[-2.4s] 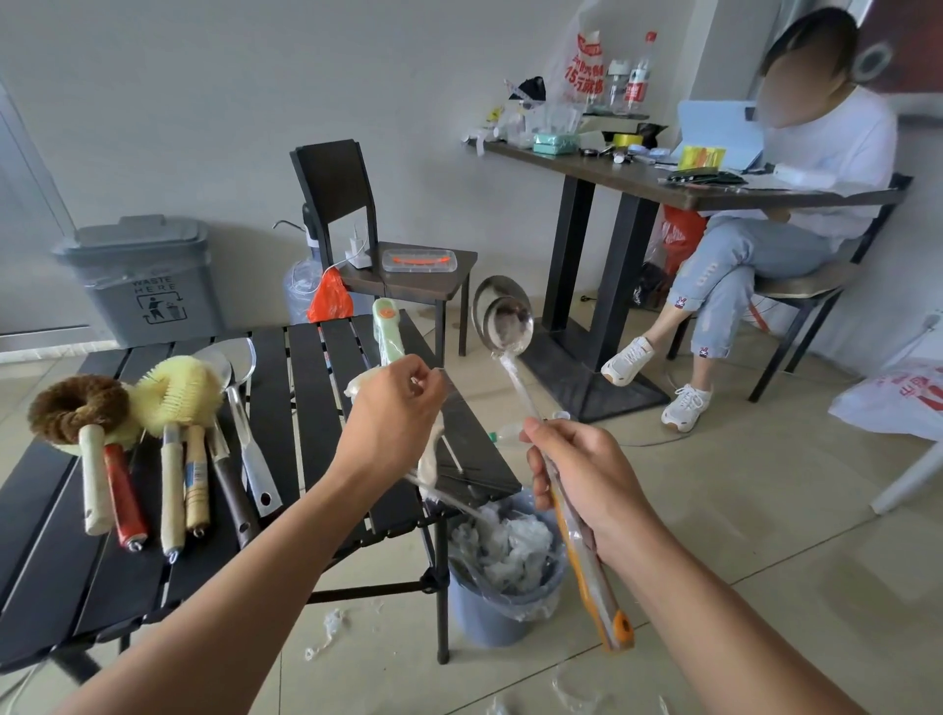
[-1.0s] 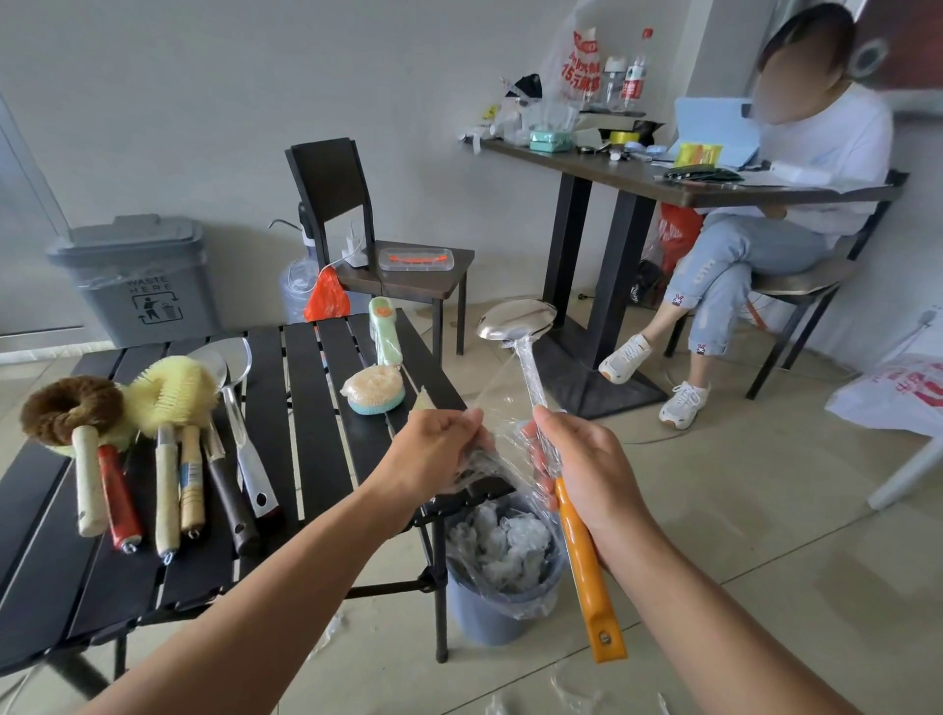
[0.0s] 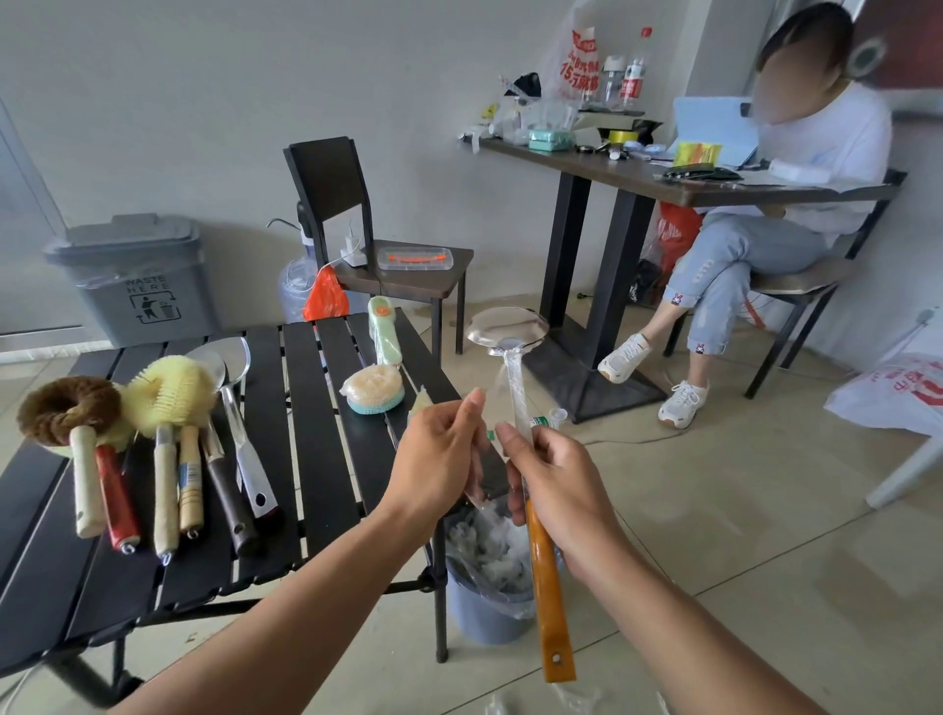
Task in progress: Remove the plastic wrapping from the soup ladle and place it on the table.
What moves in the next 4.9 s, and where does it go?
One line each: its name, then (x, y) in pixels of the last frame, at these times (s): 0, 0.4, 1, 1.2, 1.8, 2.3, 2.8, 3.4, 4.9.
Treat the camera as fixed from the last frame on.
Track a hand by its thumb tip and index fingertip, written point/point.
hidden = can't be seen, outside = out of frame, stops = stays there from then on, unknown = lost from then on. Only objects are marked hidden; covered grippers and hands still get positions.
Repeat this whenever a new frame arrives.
bundle of steel soup ladles with orange handle: (530, 479) (534, 479) (539, 470) (532, 478) (533, 475) (554, 469) (537, 475) (550, 476) (558, 488)
clear plastic ladle wrapping: (501, 413) (500, 413) (499, 412) (492, 410) (494, 406) (520, 400) (494, 388) (490, 388) (497, 408)
left hand: (481, 386)/(480, 448) (450, 376)/(463, 415) (431, 368)/(448, 411) (436, 374)/(442, 425) (459, 379)/(444, 426) (444, 379)/(432, 420) (439, 403)/(455, 413) (469, 401)/(463, 430) (446, 368)/(445, 409)
right hand: (500, 422)/(509, 466) (523, 408)/(511, 447) (524, 402)/(511, 441) (494, 419)/(506, 457) (518, 421)/(500, 445) (541, 424)/(522, 444) (523, 422)/(515, 461) (521, 416)/(512, 439) (537, 399)/(526, 438)

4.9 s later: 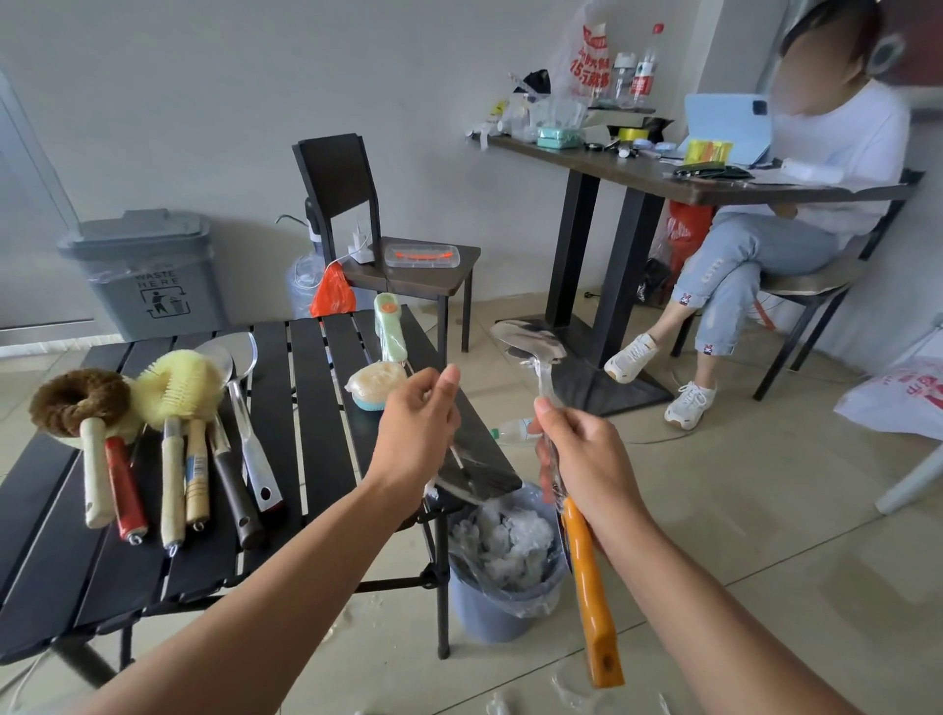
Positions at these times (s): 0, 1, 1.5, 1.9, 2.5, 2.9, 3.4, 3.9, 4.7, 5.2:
bundle of steel soup ladles with orange handle: (561, 486) (566, 477) (574, 492) (575, 492) (561, 479) (564, 490) (562, 502) (582, 494) (574, 516) (570, 515)
clear plastic ladle wrapping: (501, 405) (503, 399) (492, 393) (492, 394) (496, 399) (506, 411) (504, 411) (508, 417) (486, 438) (483, 457)
left hand: (451, 365)/(449, 406) (481, 386)/(453, 423) (466, 390)/(450, 420) (459, 398)/(429, 414) (502, 399)/(480, 442) (490, 405)/(489, 440) (522, 413)/(492, 450) (514, 433)/(475, 473) (488, 460)/(447, 492) (479, 522)/(442, 506)
right hand: (541, 398)/(530, 436) (548, 399)/(530, 420) (537, 409)/(538, 436) (557, 406)/(535, 423) (537, 411)/(523, 424) (540, 403)/(520, 421) (539, 410)/(527, 429) (543, 411)/(555, 453) (546, 434)/(534, 447) (560, 433)/(549, 456)

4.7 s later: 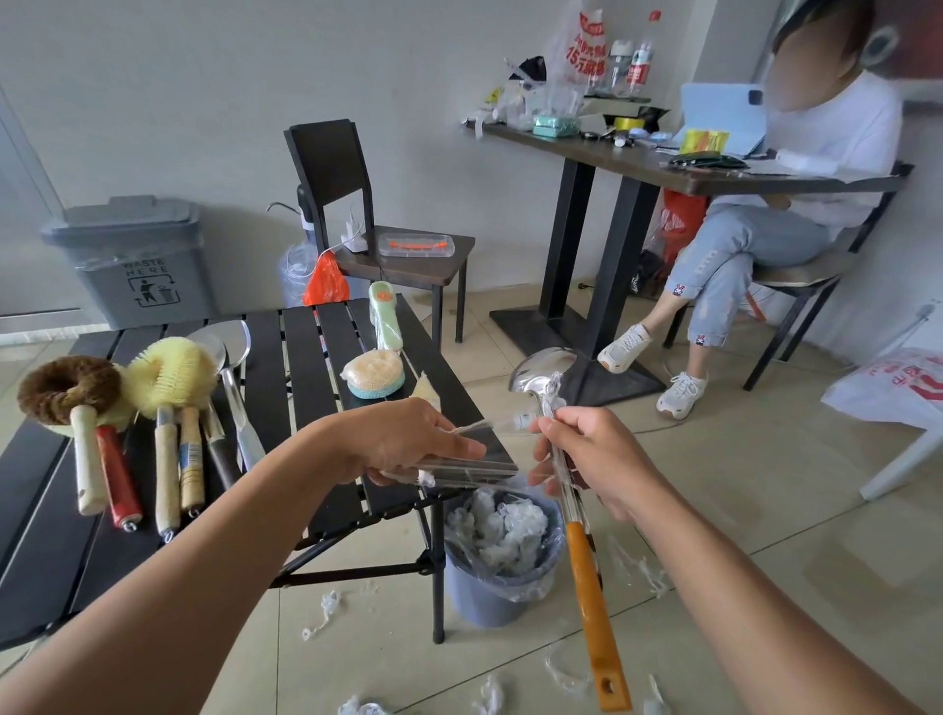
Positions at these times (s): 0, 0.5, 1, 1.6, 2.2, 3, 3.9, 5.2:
bundle of steel soup ladles with orange handle: (570, 501) (566, 501) (538, 508) (532, 502) (546, 496) (537, 514) (516, 511) (542, 501)
clear plastic ladle wrapping: (483, 425) (481, 443) (486, 436) (486, 443) (497, 471) (490, 466) (453, 443) (473, 410)
left hand: (486, 446)/(445, 478) (477, 507)/(440, 491) (487, 420)/(504, 442) (539, 507)/(527, 476) (517, 486)/(515, 484) (473, 472)/(491, 471) (457, 435)/(462, 433) (493, 401)/(500, 431)
right hand: (543, 421)/(530, 434) (557, 420)/(546, 443) (524, 424)/(522, 440) (526, 421)/(536, 424) (531, 417)/(548, 440) (545, 423)/(549, 452) (508, 470)/(510, 455) (549, 433)/(533, 438)

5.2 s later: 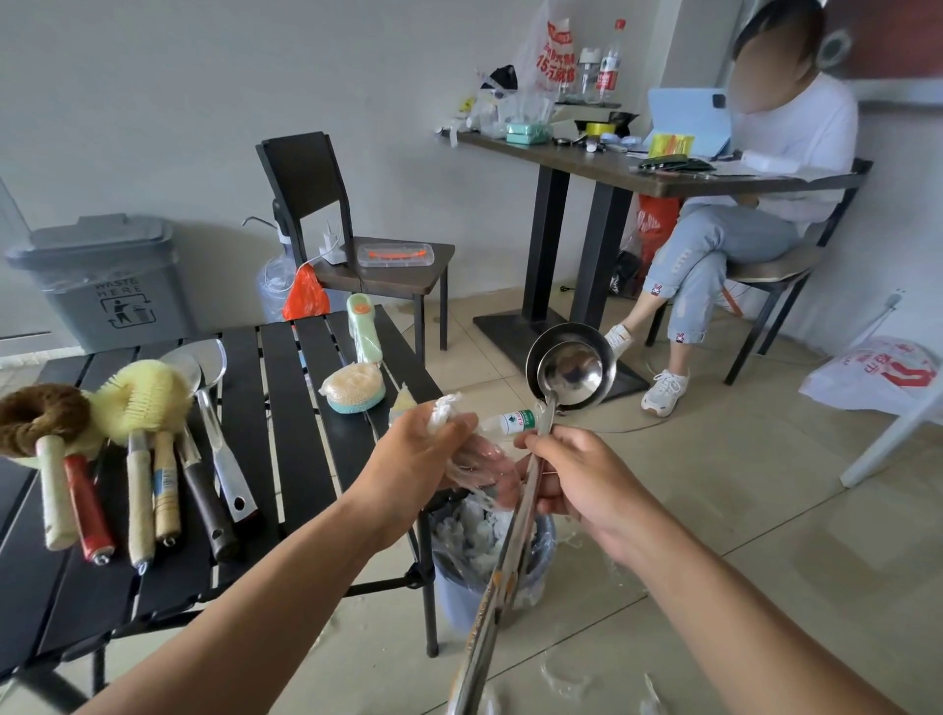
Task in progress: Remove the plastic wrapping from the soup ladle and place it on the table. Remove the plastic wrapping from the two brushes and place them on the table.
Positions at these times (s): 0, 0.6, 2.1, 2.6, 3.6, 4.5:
bundle of steel soup ladles with orange handle: (525, 509) (535, 497) (495, 434) (320, 445) (260, 444) (174, 441)
clear plastic ladle wrapping: (451, 422) (493, 400) hidden hidden hidden hidden
left hand: (471, 412)/(479, 441) (486, 393)/(505, 403) (377, 395)/(384, 386) (244, 409)/(240, 396) (202, 390)/(207, 373) (91, 407)/(119, 401)
right hand: (528, 440)/(514, 446) (535, 427)/(519, 431) (454, 368)/(456, 379) (251, 374)/(266, 408) (222, 423)/(227, 422) (107, 468)/(165, 400)

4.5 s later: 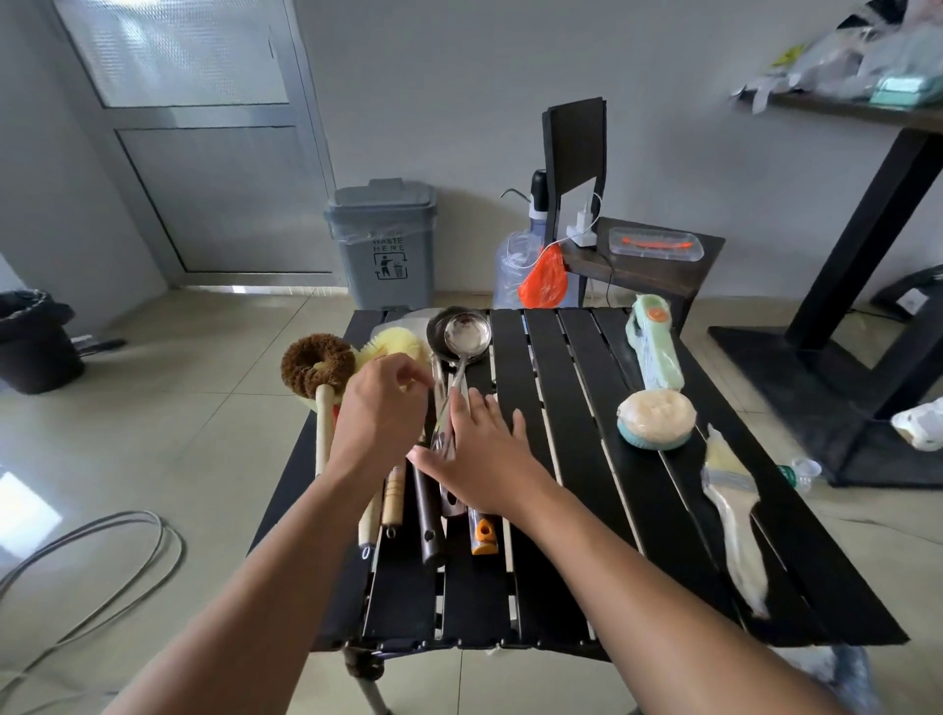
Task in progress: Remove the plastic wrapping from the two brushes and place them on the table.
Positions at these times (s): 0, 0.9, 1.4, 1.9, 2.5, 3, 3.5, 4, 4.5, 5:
flat wooden paintbrush in plastic wrap: (734, 509) (734, 509) (767, 520) outside outside outside outside outside outside outside
left hand: (412, 381)/(435, 381) (619, 400)/(629, 387) (718, 441)/(742, 439) outside outside outside outside outside outside outside
right hand: (413, 443)/(457, 381) (674, 455)/(676, 398) (763, 503)/(768, 483) outside outside outside outside outside outside outside

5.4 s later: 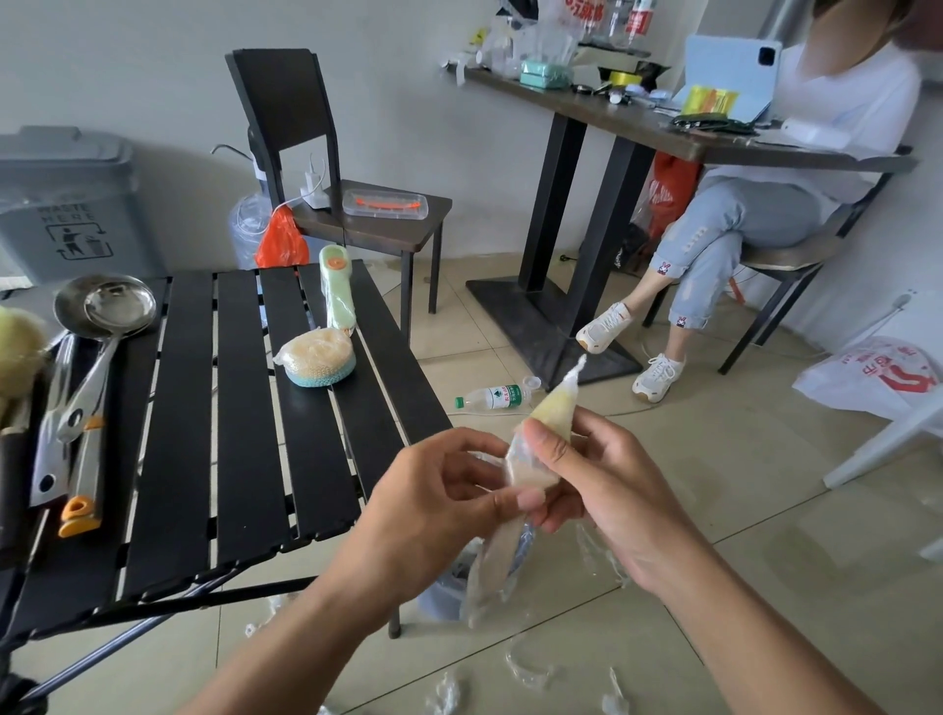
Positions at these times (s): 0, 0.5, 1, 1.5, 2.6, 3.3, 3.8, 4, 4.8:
flat wooden paintbrush in plastic wrap: (523, 479) (525, 497) (512, 479) (532, 437) (501, 454) (577, 396) (570, 400) (559, 400) (547, 416)
left hand: (537, 492)/(512, 457) (535, 512)/(530, 474) (505, 470)/(542, 503) (506, 443)/(538, 485) (482, 409)/(510, 411) (488, 451)/(481, 432) (494, 426)/(498, 418) (514, 441)/(515, 409) (467, 446)/(474, 458)
right hand: (534, 415)/(522, 437) (590, 384)/(579, 385) (566, 426)/(538, 417) (560, 403)/(553, 402) (537, 431)/(508, 417) (636, 359)/(624, 381) (635, 358)/(599, 365) (621, 367)/(593, 351) (604, 372)/(578, 356)

